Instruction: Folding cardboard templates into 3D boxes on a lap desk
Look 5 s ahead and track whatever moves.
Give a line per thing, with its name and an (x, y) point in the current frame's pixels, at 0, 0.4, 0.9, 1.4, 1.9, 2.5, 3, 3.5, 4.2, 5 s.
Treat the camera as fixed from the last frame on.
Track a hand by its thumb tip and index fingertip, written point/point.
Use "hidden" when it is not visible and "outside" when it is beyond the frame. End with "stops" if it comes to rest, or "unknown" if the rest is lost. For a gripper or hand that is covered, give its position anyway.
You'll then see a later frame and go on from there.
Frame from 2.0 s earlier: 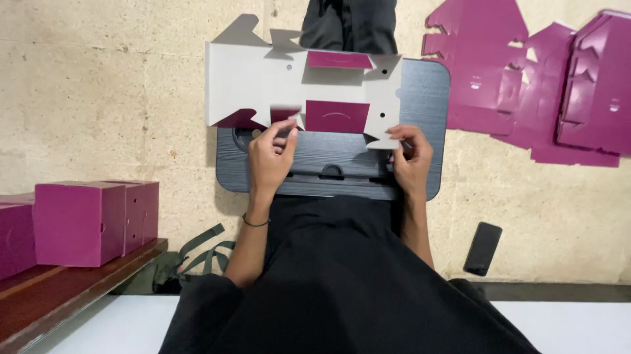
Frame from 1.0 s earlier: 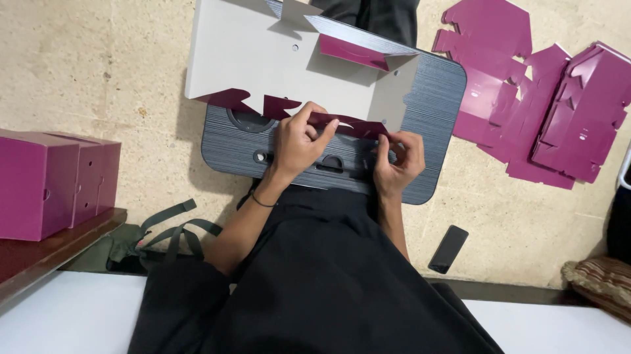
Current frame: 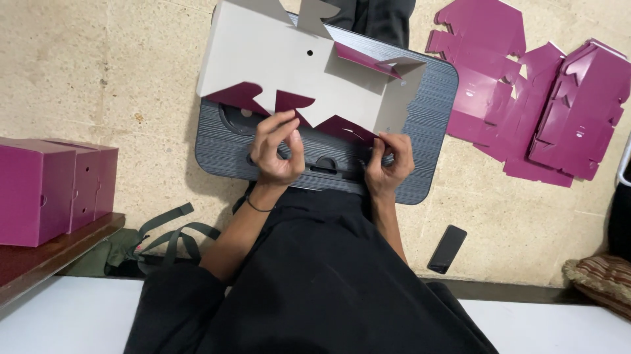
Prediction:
magenta cardboard box: (315, 77) (317, 76) (319, 75) (328, 78) (346, 83) (371, 104) (379, 117) (375, 115) (405, 109) (395, 102)
left hand: (295, 129)/(299, 120) (292, 117)/(283, 91) (311, 121)/(309, 102) (328, 124)/(332, 119) (331, 125)/(346, 123) (354, 159)/(330, 136) (328, 119)/(335, 116) (345, 158)/(340, 153) (371, 160)/(361, 165) (367, 134)/(363, 137)
right hand: (376, 136)/(378, 132) (380, 138)/(383, 136) (376, 136)/(378, 135) (364, 138)/(361, 135) (359, 140)/(357, 138) (393, 140)/(390, 125) (343, 160)/(346, 138) (387, 170)/(391, 142) (420, 191)/(426, 185) (385, 167)/(425, 152)

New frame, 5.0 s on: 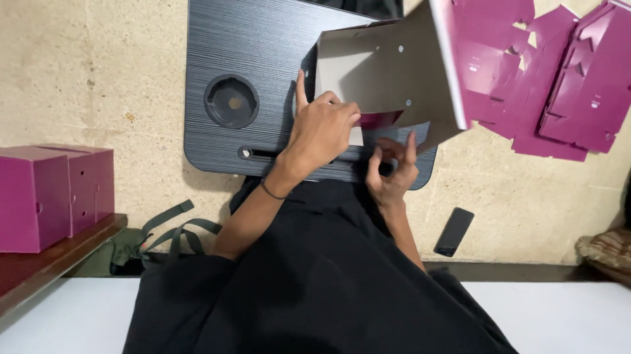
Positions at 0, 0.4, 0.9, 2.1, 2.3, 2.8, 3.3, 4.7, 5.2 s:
magenta cardboard box: (385, 79) (380, 78) (397, 84) (387, 81) (387, 81) (369, 93) (367, 92) (369, 74) (368, 78)
left hand: (356, 115)/(353, 118) (355, 115)/(353, 119) (360, 118)/(358, 118) (342, 150)/(337, 145) (334, 143)/(333, 143) (327, 143)/(323, 140) (336, 143)/(335, 137) (310, 72)/(306, 52) (331, 60)/(330, 7)
right hand: (378, 149)/(417, 131) (387, 141)/(388, 120) (398, 130)/(419, 120) (387, 125)/(379, 125) (383, 126)/(376, 127) (371, 141)/(366, 141) (369, 142)/(365, 142) (424, 91)/(441, 88) (429, 80)/(437, 41)

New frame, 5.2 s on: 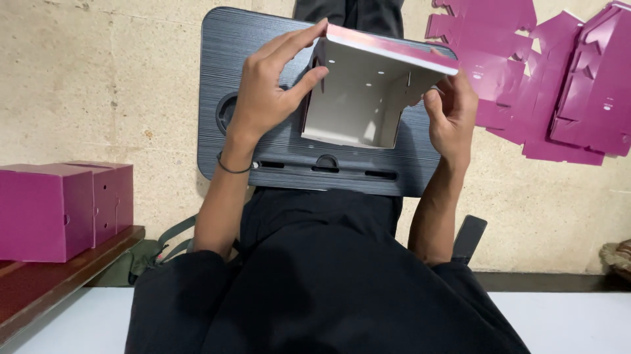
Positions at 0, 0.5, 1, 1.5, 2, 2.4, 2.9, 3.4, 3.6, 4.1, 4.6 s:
left hand: (328, 73)/(324, 25) (324, 78)/(329, 30) (317, 85)/(326, 40) (318, 91)/(327, 46) (317, 92)/(325, 50) (309, 98)/(324, 67) (319, 123)/(321, 103) (318, 122)/(323, 119) (318, 121)/(323, 119) (319, 124)/(319, 131) (324, 127)/(322, 131)
right hand: (424, 88)/(431, 50) (432, 84)/(439, 57) (432, 90)/(443, 59) (422, 95)/(437, 66) (422, 100)/(435, 69) (412, 108)/(427, 82) (432, 133)/(443, 108) (416, 123)/(421, 116) (411, 125)/(418, 119) (409, 124)/(417, 124) (411, 126)/(416, 127)

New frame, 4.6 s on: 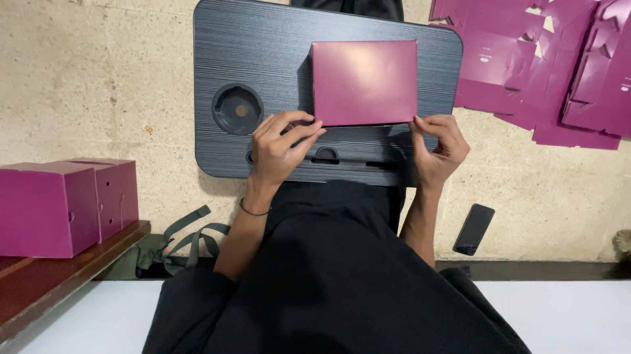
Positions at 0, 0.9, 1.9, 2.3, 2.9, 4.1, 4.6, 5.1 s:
magenta cardboard box: (365, 83) (370, 84) (375, 114) (341, 147) (353, 118) (305, 63) (4, 238) outside
left hand: (320, 124)/(318, 128) (323, 123)/(318, 96) (324, 155)/(293, 89) (313, 191)/(298, 112) (333, 140)/(335, 123) (300, 139)/(283, 102) (69, 178)/(61, 147) (34, 201)/(73, 152)
right hand: (412, 120)/(416, 121) (403, 116)/(414, 104) (421, 148)/(435, 113) (381, 165)/(412, 138) (370, 142)/(372, 113) (406, 124)/(376, 104) (356, 111)/(356, 106) (356, 111)/(357, 106)

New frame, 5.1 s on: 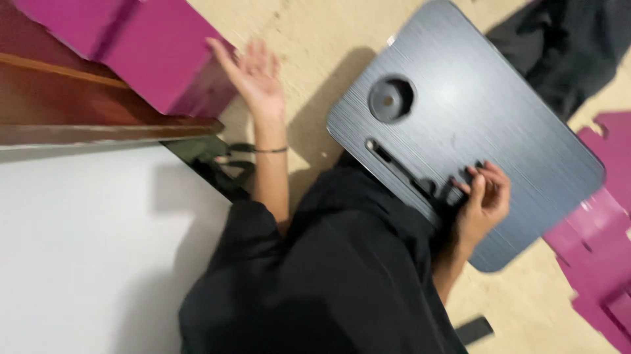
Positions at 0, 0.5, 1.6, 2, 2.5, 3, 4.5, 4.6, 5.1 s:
magenta cardboard box: (166, 55) (163, 51) (249, 99) stops
flat magenta and white cardboard template: (596, 202) (596, 202) (596, 202) (596, 202) (566, 240) (593, 249) (430, 122) (437, 126) (432, 141)
left hand: (214, 55)/(243, 43) (196, 54)/(216, 47) (225, 94)/(230, 81) (401, 115)/(390, 84) (410, 129)/(409, 87) (401, 127)/(399, 85) (375, 108)/(382, 72) (410, 141)/(424, 114) (431, 234)/(453, 209)
right hand: (479, 176)/(482, 172) (480, 168)/(485, 165) (578, 227)/(584, 227) (554, 247)/(546, 243) (543, 240)/(536, 240) outside/(614, 276) (485, 233)/(512, 223) (475, 226)/(506, 214) (462, 213)/(511, 202)

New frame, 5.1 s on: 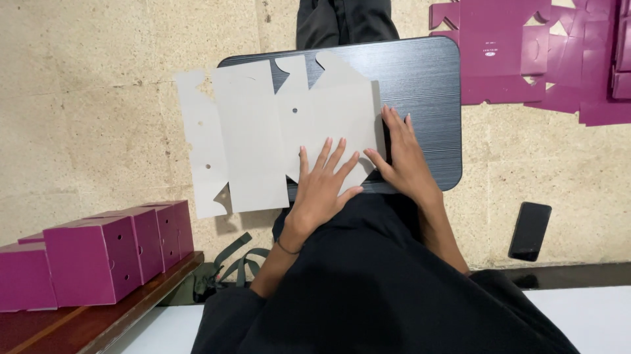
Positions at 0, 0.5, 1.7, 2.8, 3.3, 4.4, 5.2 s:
left hand: (362, 190)/(358, 155) (356, 155)/(348, 154) (373, 161)/(373, 137) stops
right hand: (365, 152)/(385, 108) (364, 143)/(374, 105) (378, 89)/(389, 85) (373, 93)/(387, 95) (377, 91)/(386, 95) (372, 89)/(384, 95) (379, 120)/(386, 120)

